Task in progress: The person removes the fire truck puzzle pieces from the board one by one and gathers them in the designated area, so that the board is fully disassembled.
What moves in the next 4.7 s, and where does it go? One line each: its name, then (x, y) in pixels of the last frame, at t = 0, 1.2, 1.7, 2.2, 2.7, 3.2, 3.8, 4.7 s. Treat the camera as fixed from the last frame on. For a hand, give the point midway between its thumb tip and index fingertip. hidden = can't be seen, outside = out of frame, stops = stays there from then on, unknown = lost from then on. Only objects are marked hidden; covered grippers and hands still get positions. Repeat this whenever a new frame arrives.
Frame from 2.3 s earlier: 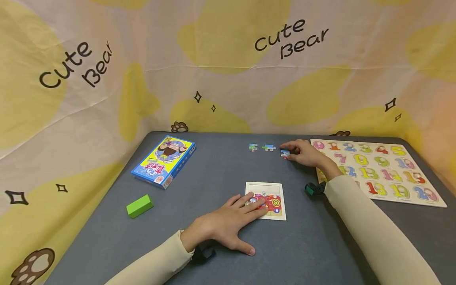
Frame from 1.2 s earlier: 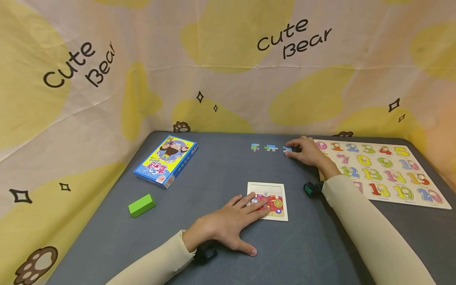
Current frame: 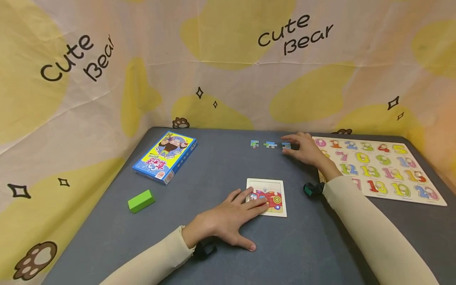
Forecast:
right hand: (280, 145) (272, 160) (257, 187) (252, 194) stops

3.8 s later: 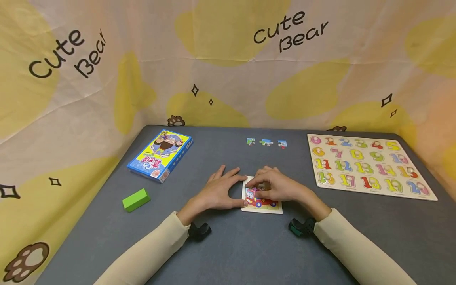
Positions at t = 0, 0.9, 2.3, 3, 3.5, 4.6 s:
fire truck windshield puzzle piece: (251, 193) (251, 193) (257, 184) (255, 164) (253, 157) (250, 156)
right hand: (247, 193) (247, 193) (253, 184) (254, 164) (250, 158) (251, 156)

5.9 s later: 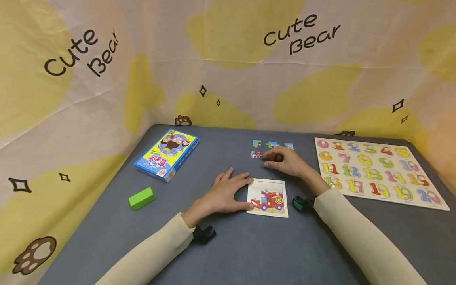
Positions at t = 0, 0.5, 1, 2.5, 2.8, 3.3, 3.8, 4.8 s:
right hand: (262, 161) (268, 168) (267, 179) (264, 197) stops

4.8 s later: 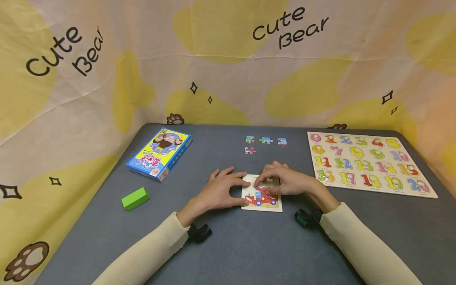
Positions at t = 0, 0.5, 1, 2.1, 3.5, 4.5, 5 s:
red and blue truck door puzzle piece: (261, 192) (262, 190) (262, 190) (262, 190) (269, 161) (267, 156) (267, 155)
right hand: (259, 190) (258, 193) (258, 193) (258, 192) (266, 161) (269, 157) (268, 155)

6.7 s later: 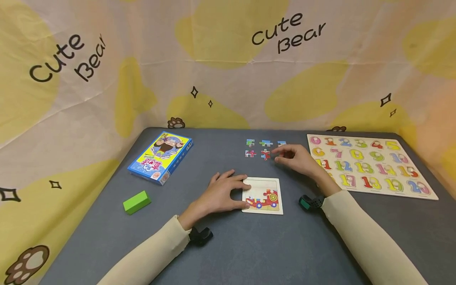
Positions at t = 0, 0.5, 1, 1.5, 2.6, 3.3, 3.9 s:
right hand: (272, 157) (273, 173) (268, 188) (267, 196) stops

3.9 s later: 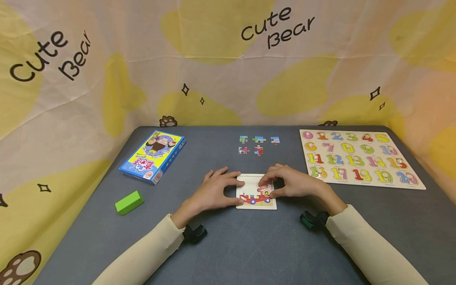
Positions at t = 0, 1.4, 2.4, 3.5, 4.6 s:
red puzzle piece with yellow hose reel: (266, 192) (267, 179) (273, 161) (274, 151) (275, 150)
right hand: (261, 192) (264, 179) (272, 162) (272, 152) (276, 152)

